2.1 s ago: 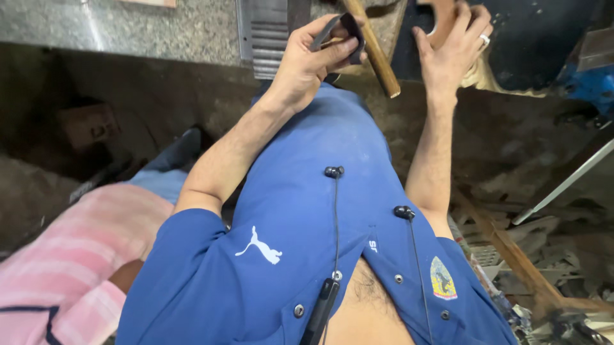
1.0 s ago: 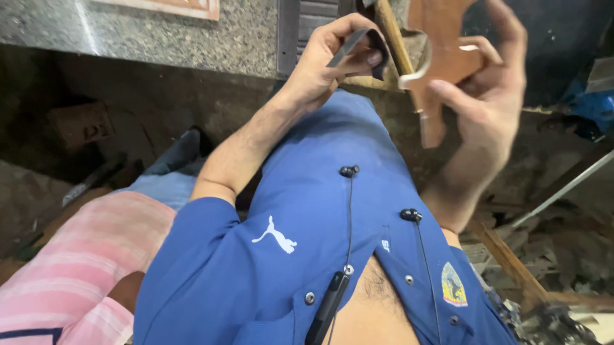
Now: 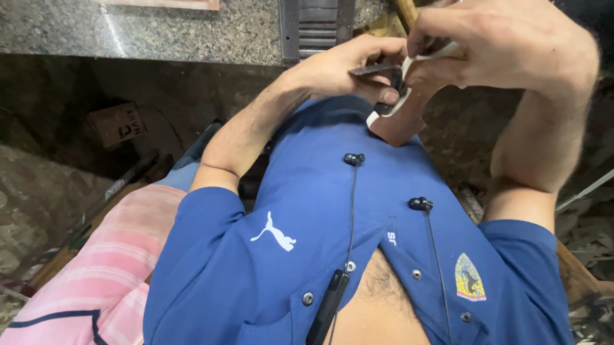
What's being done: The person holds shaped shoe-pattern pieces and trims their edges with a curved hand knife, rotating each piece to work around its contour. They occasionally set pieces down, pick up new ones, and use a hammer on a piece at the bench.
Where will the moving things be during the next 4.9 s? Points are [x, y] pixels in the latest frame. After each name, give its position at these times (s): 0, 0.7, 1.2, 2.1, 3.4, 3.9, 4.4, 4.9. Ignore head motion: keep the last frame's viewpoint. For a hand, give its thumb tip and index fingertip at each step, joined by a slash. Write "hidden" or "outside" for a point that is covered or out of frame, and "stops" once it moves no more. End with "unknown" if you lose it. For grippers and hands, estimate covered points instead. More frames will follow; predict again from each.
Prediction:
bent dark steel strip: [391, 70] [366, 30] [329, 2] [366, 11] [393, 34] stops
brown shaped pattern piece with white edges: [422, 84] [402, 28] [391, 10] [453, 25] [425, 54] stops
left hand: [396, 104]/[418, 71] [384, 43]/[393, 31] [343, 13]/[344, 0] [377, 29]/[378, 20] [403, 64]/[393, 50] [397, 66]/[392, 44] [400, 68]/[398, 46] [400, 66]/[395, 52]
right hand: [417, 80]/[416, 45] [396, 60]/[405, 48] [383, 29]/outside [475, 19]/[462, 3] [449, 25]/[432, 40] [442, 29]/[428, 39] [445, 31]/[430, 32] [445, 32]/[430, 35]

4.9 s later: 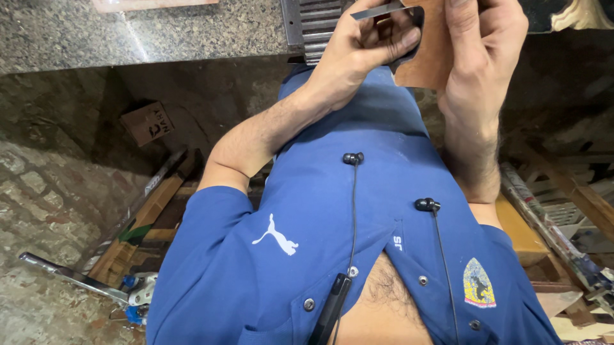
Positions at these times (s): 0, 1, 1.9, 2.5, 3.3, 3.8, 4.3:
bent dark steel strip: [403, 8] outside outside outside hidden hidden hidden
brown shaped pattern piece with white edges: [437, 27] outside outside stops
left hand: [413, 41]/[406, 26] [404, 9]/outside [413, 10]/outside outside unknown
right hand: outside/[444, 2] outside outside outside outside outside outside

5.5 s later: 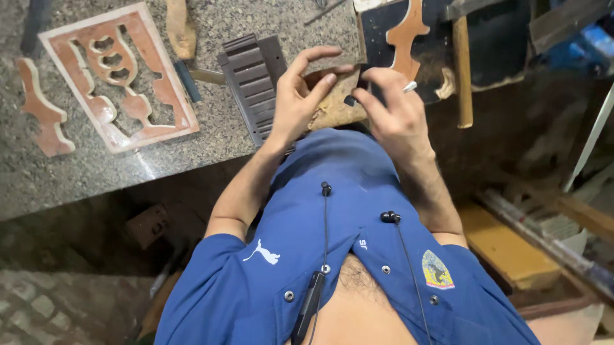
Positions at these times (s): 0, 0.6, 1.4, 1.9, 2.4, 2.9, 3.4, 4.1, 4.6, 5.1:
bent dark steel strip: [359, 77] [323, 88] [369, 73] [381, 70] [388, 71] [390, 73] [389, 71] [388, 71] [381, 100] [409, 99]
brown shaped pattern piece with white edges: [408, 34] [408, 34] [398, 37] [422, 70] [426, 70] [427, 74] [427, 74] [423, 74] [412, 57] [417, 60]
left hand: [334, 81]/[339, 57] [328, 101]/[334, 85] [367, 81]/[367, 60] [400, 83]/[392, 62] [406, 87]/[396, 74] [407, 88]/[399, 76] [405, 88]/[396, 69] [401, 90]/[394, 72] [375, 100]/[371, 101] [405, 114]/[397, 97]
right hand: [367, 103]/[359, 90] [341, 114]/[329, 99] [419, 52]/[407, 44] [440, 82]/[441, 49] [434, 81]/[437, 62] [440, 86]/[440, 70] [444, 86]/[440, 71] [444, 83]/[439, 72] [425, 57]/[432, 44] [417, 85]/[412, 78]

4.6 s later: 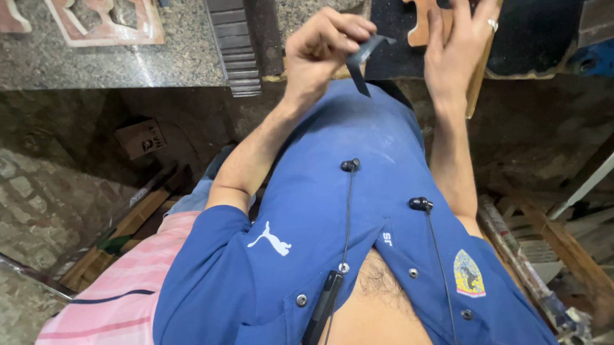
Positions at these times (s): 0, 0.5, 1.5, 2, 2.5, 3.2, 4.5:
bent dark steel strip: [363, 53] [395, 60] [274, 88] [274, 90] hidden hidden [287, 91]
brown shaped pattern piece with white edges: [427, 11] [440, 17] stops
wooden-handled hammer: [483, 58] [483, 58] [390, 131] [363, 152] [332, 155] [339, 166] [375, 143]
left hand: [356, 52]/[350, 51] [386, 78]/[382, 54] [272, 100]/[267, 93] [273, 94]/[275, 96] [277, 98]/[278, 97] [287, 97]/[284, 101] [286, 101]/[285, 102]
right hand: [437, 13]/outside [410, 45]/[407, 34] [486, 84]/[488, 93] [331, 181]/[353, 169] [310, 182]/[324, 168] [309, 187]/[327, 175] [348, 175]/[367, 164]

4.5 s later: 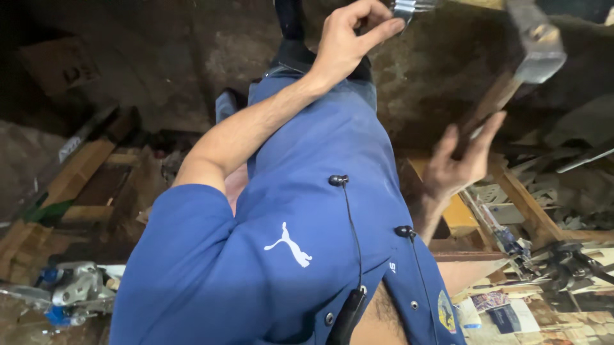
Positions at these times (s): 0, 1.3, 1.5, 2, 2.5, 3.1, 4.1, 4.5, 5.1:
bent dark steel strip: [402, 10] outside outside outside outside outside outside outside outside
wooden-handled hammer: [499, 93] outside stops
left hand: [398, 25]/[389, 26] outside [606, 8]/outside outside outside outside outside outside outside
right hand: [456, 129]/[500, 118] outside outside outside outside outside outside outside outside

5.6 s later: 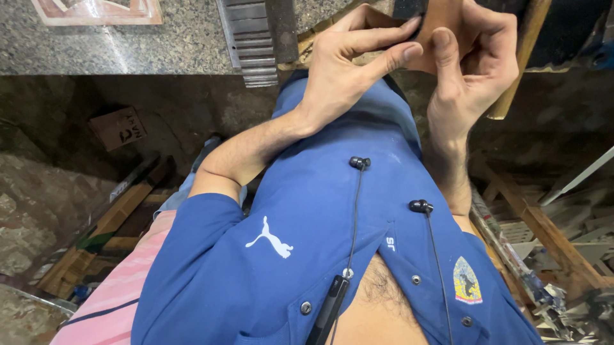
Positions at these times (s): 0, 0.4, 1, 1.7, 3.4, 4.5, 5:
bent dark steel strip: [414, 23] [392, 0] [444, 15] [592, 128] hidden [381, 11] outside
brown shaped pattern piece with white edges: [443, 19] [441, 11] outside outside outside outside outside
wooden-handled hammer: [527, 38] [527, 38] [540, 38] outside [578, 169] [514, 15] [514, 29]
left hand: [411, 55]/[413, 22] [378, 6]/outside [419, 38]/[428, 18] [578, 128]/[580, 121] unknown
right hand: [439, 36]/[462, 16] [454, 5]/outside [519, 31]/[547, 25] [551, 186]/[551, 190] [530, 170]/[567, 171] [495, 36]/[523, 13] outside

